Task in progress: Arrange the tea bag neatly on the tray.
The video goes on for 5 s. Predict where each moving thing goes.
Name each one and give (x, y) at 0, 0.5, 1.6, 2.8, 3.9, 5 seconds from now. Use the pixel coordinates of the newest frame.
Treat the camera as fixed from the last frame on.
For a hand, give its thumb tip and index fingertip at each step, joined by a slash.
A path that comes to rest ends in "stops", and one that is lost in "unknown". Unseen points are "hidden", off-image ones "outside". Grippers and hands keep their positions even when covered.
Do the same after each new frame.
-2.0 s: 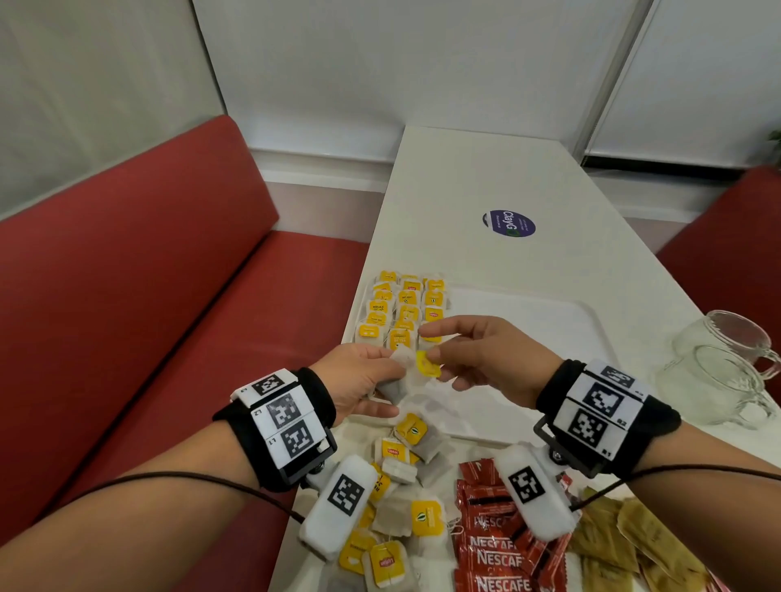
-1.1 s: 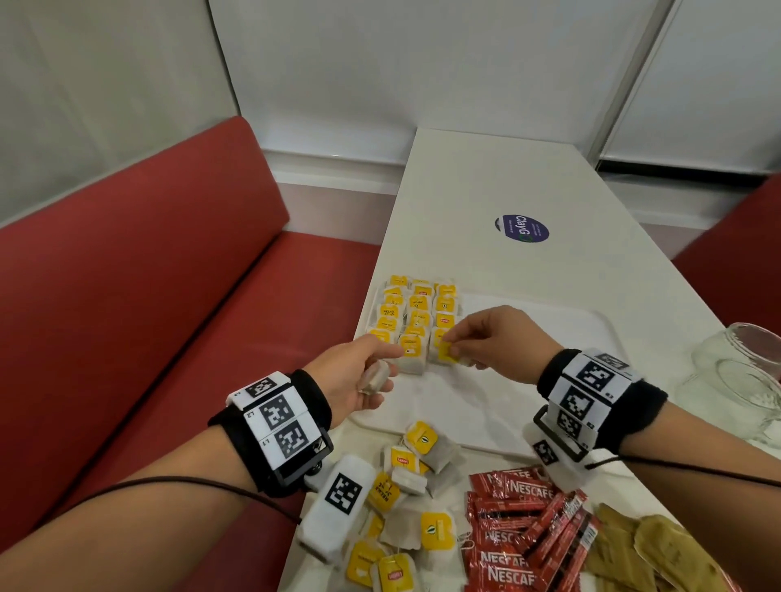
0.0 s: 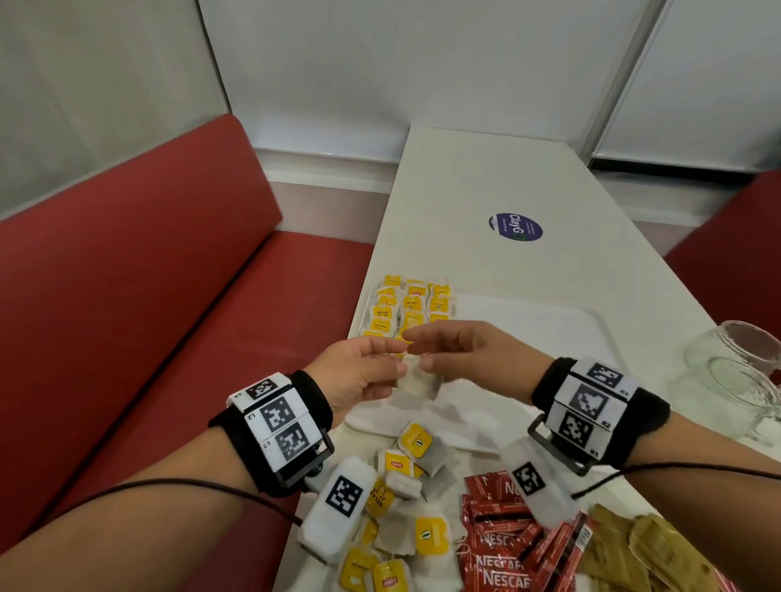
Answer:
yellow-tagged tea bag: (417, 376) (420, 380) (410, 357) (366, 365) stops
yellow-tagged tea bag: hidden hidden hidden hidden (423, 478) (407, 441)
left hand: (406, 366)/(407, 347) (427, 367)/(430, 348) (388, 347)/(393, 341) outside/(423, 476) (436, 483)/(439, 460) (415, 465)/(430, 432)
right hand: (419, 363)/(401, 339) (422, 381)/(424, 364) (424, 345)/(417, 341) (442, 510)/(434, 499) (441, 490)/(429, 445) (465, 420)/(453, 414)

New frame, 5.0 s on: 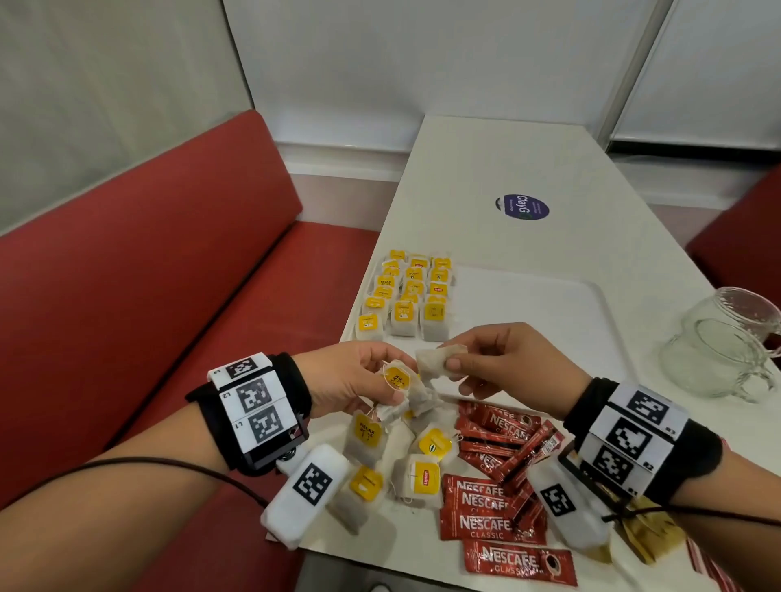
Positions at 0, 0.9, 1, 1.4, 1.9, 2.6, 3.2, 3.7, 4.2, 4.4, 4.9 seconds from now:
yellow-tagged tea bag: (436, 361) (432, 348) (431, 340) (433, 331) stops
yellow-tagged tea bag: (397, 381) (388, 373) (387, 372) (391, 366) (406, 361) (419, 352) (399, 330) stops
yellow-tagged tea bag: hidden hidden hidden hidden hidden (399, 390) (389, 373) (390, 377) (374, 380) (376, 380) (389, 365)
left hand: (403, 402)/(418, 373) (394, 390)/(403, 372) (392, 390)/(402, 373) (396, 383)/(408, 367) (415, 382)/(423, 353) (409, 384)/(418, 360) (395, 373)/(405, 349) (390, 380)/(400, 355) (377, 383)/(388, 358) (379, 381)/(391, 357) (401, 366)/(411, 350)
right hand: (448, 363)/(439, 358) (434, 340)/(425, 337) (434, 333)/(426, 330) (434, 315)/(429, 301) (419, 364)/(411, 358) (419, 346)/(422, 349) (403, 335)/(400, 319) (398, 320)/(402, 298) (366, 329)/(365, 327) (370, 323)/(370, 321) (401, 417)/(375, 385)

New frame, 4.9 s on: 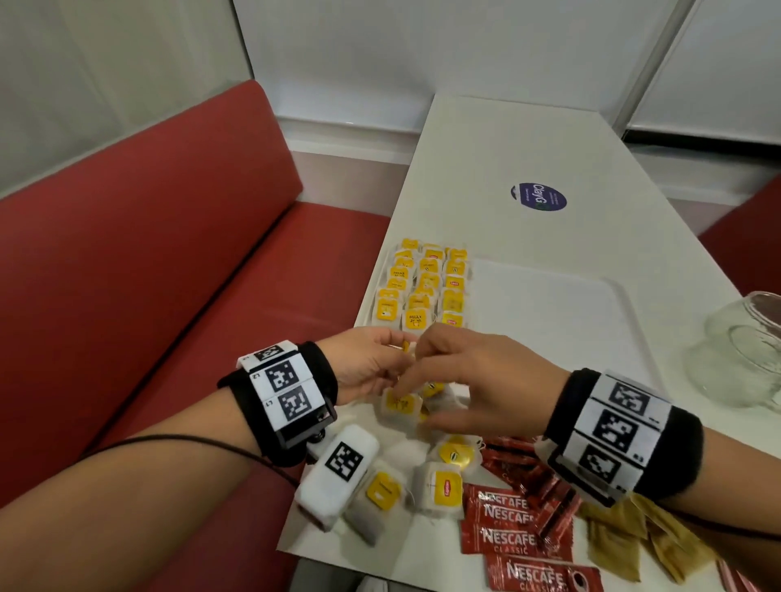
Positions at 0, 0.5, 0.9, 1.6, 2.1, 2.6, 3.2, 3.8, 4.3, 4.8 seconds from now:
yellow-tagged tea bag: (400, 406) (425, 406) (478, 353) (450, 335) stops
yellow-tagged tea bag: (407, 365) (422, 351) (402, 380) (396, 371) (421, 366) (441, 373) (456, 341) (440, 332) (442, 318) (414, 336)
yellow-tagged tea bag: hidden hidden hidden hidden hidden hidden (407, 380) (409, 362) (370, 342) (370, 326)
left hand: (419, 366)/(430, 349) (429, 370)/(439, 350) (406, 377)/(412, 357) (399, 371)/(407, 348) (424, 362)/(428, 340) (415, 369)/(424, 348) (436, 324)/(453, 353) (441, 334)/(431, 334) (374, 338)/(392, 319) (376, 342)/(380, 313)
right hand: (424, 425)/(396, 390) (422, 397)/(414, 387) (480, 337)/(466, 333) (446, 322)/(451, 321) (415, 370)/(412, 334) (460, 381)/(424, 351) (450, 348)/(440, 295) (442, 354)/(433, 298) (442, 309)/(441, 310) (419, 322)/(424, 323)

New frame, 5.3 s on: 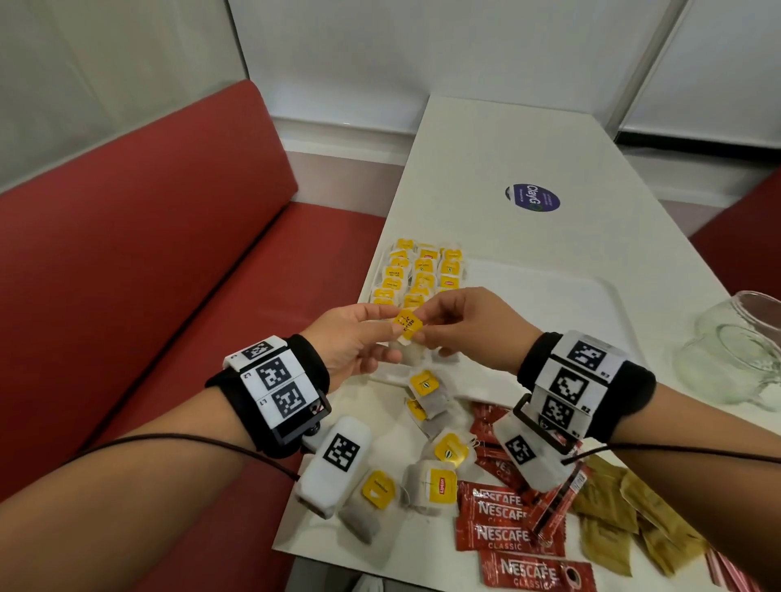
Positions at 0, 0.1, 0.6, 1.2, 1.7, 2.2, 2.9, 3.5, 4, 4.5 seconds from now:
yellow-tagged tea bag: (409, 326) (413, 327) (427, 360) (376, 332) (375, 337) (377, 335) (377, 335) (377, 335) (377, 335) hidden
yellow-tagged tea bag: (428, 391) (428, 391) (428, 391) (428, 391) (428, 391) (428, 391) (428, 391) (460, 390) (463, 361) (445, 348)
tea bag with red Lipton logo: (434, 485) (434, 485) (434, 485) (434, 485) (434, 485) (434, 485) (434, 485) (438, 471) (410, 380) (390, 338)
yellow-tagged tea bag: (371, 500) (371, 500) (371, 500) (371, 500) (371, 500) (374, 499) (391, 479) (401, 479) stops
left hand: (403, 327)/(401, 311) (403, 315)/(407, 313) (433, 358)/(441, 358) (341, 342)/(346, 335) (348, 368)/(351, 363) (400, 516)/(394, 455) (412, 456)/(404, 447) (442, 458)/(422, 445) (415, 367)/(403, 366) (390, 328)/(390, 310)
right hand: (412, 334)/(410, 325) (418, 329)/(417, 326) (434, 340)/(428, 342) (382, 321)/(377, 324) (374, 319)/(370, 316) (444, 389)/(434, 379) (450, 466)/(433, 419) (469, 382)/(460, 380) (466, 343)/(458, 343) (449, 331)/(448, 331)

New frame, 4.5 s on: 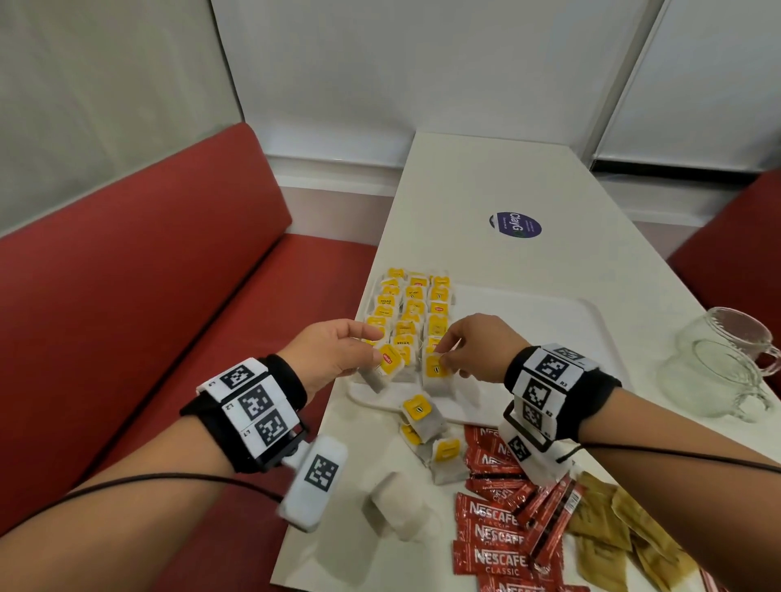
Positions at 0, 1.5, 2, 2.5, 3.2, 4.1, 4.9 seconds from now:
tea bag with red Lipton logo: (383, 365) (402, 364) (402, 362) (402, 362) (402, 362) (402, 362) hidden
yellow-tagged tea bag: (399, 504) (394, 449) (392, 412) (402, 397) (388, 379) (333, 341) (322, 332)
yellow-tagged tea bag: (447, 458) (447, 458) (447, 458) (447, 458) (443, 456) (353, 320) (344, 313)
yellow-tagged tea bag: (422, 415) (422, 415) (421, 414) (426, 385) hidden hidden hidden
yellow-tagged tea bag: (414, 438) (414, 438) (414, 438) (414, 438) (414, 438) (420, 438) (371, 376)
left hand: (383, 355)/(383, 337) (399, 462)/(424, 450) (405, 419)/(409, 398) (404, 391)/(410, 385) (395, 373)/(404, 362) (342, 334)/(349, 322) (334, 325)/(338, 314)
right hand: (441, 355)/(439, 356) (404, 355)/(401, 345) (414, 394)/(430, 393) (415, 390)/(430, 391) (434, 453)/(446, 443) (411, 417)/(396, 415) (370, 362)/(363, 356)

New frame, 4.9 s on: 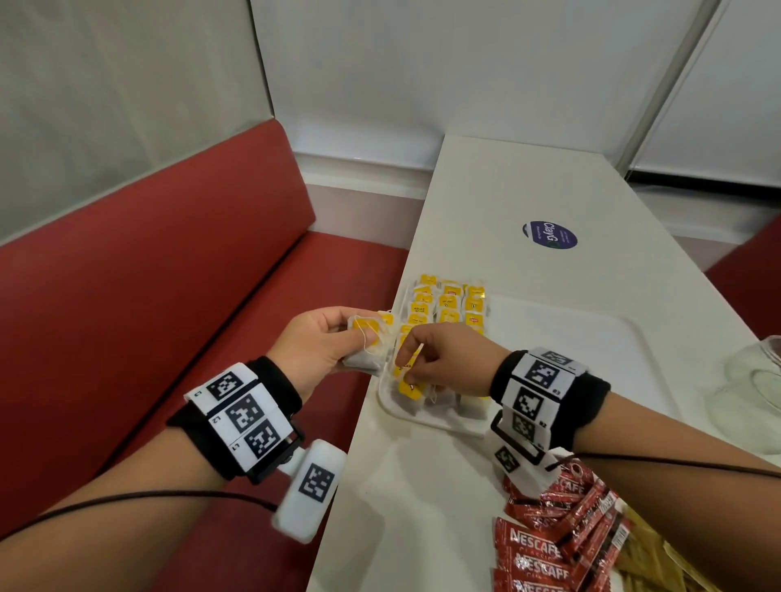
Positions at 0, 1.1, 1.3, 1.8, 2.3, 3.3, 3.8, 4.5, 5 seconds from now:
yellow-tagged tea bag: (365, 342) (359, 339) (360, 339) (380, 340) (379, 336) (436, 353) (423, 357) (433, 359) (407, 350)
yellow-tagged tea bag: (386, 322) (379, 319) (379, 320) (400, 321) (397, 318) (467, 333) (480, 404) stops
yellow-tagged tea bag: hidden hidden hidden hidden hidden hidden hidden (460, 363) (445, 400)
yellow-tagged tea bag: (410, 388) (410, 386) (412, 389) (394, 398) (404, 376) (409, 390) stops
left hand: (374, 334)/(380, 323) (367, 334)/(374, 323) (367, 335)/(373, 324) (387, 335)/(394, 325) (385, 329)/(392, 319) (445, 345)/(454, 337) (432, 352)/(439, 335) (442, 360)/(450, 346) (407, 345)/(417, 332)
right hand: (407, 373)/(401, 367) (389, 429)/(384, 387) (401, 427)/(386, 392) (395, 398)/(396, 397) (412, 364)/(407, 353) (468, 338)/(468, 339) (477, 398)/(487, 391) (453, 362)/(448, 356) (440, 390)/(441, 386)

